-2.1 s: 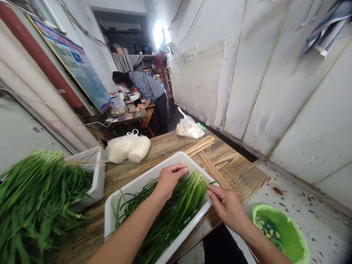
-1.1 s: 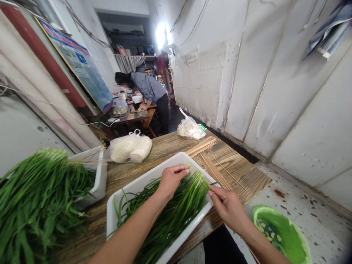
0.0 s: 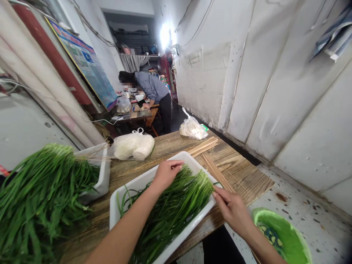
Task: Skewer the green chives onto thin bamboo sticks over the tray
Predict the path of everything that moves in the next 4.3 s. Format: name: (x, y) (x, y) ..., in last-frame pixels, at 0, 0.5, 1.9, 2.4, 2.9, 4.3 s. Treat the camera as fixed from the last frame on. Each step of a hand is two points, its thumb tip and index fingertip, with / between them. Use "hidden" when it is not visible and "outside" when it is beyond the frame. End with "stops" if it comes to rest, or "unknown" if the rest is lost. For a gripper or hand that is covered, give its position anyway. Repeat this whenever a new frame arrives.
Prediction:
loose green chives: (175, 188) (178, 187) (179, 184) (152, 192) stops
left hand: (184, 168)/(187, 164) (181, 169)/(182, 168) (182, 167)/(184, 168) (189, 166)/(190, 164) (190, 167)/(191, 165) (193, 167)/(194, 166)

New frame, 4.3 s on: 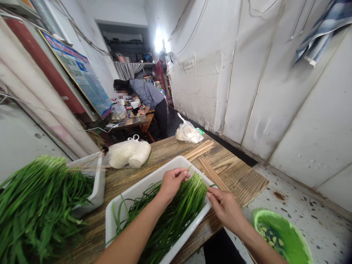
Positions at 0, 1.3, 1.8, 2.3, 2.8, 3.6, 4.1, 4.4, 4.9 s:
loose green chives: (149, 200) (175, 190) (175, 189) (144, 203) stops
left hand: (189, 172)/(190, 170) (178, 177)/(179, 178) (179, 170)/(182, 167) (183, 173)/(186, 170) (186, 172)/(188, 171) (186, 172)/(186, 169) (189, 175)/(192, 172) (190, 173)/(193, 174) (189, 173)/(193, 176)
right hand: (208, 194)/(204, 201) (211, 199)/(205, 196) (208, 196)/(202, 195) (208, 195)/(201, 194) (207, 194)/(200, 190) (207, 194)/(200, 191) (207, 192)/(200, 192) (208, 195)/(200, 192) (207, 192)/(202, 196)

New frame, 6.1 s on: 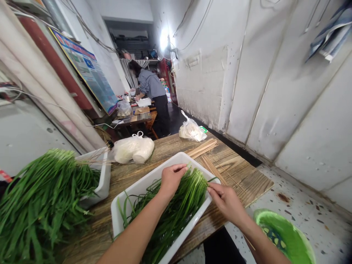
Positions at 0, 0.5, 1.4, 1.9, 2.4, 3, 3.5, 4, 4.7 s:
loose green chives: (150, 196) (150, 196) (150, 196) (150, 196) (177, 185) (179, 184) (152, 195) stops
left hand: (188, 168)/(187, 165) (189, 168)/(188, 164) (189, 168)/(188, 164) (191, 173)/(195, 169) (177, 173)/(178, 173) (180, 167)/(182, 168) (188, 168)/(190, 164) stops

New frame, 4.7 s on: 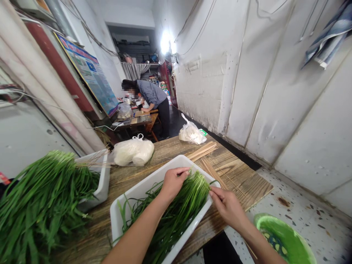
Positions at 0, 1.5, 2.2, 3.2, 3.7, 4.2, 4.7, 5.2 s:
right hand: (211, 192)/(210, 202) (211, 195)/(208, 200) (211, 192)/(207, 198) (209, 192)/(202, 191) (209, 192)/(207, 199) stops

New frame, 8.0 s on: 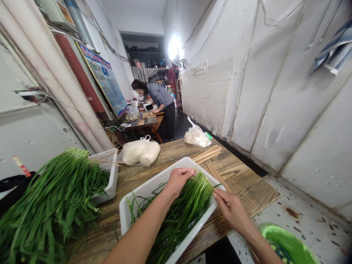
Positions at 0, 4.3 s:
bunch of skewered green chives: (195, 197) (56, 188)
left hand: (196, 171)/(197, 172) (87, 188)/(68, 200)

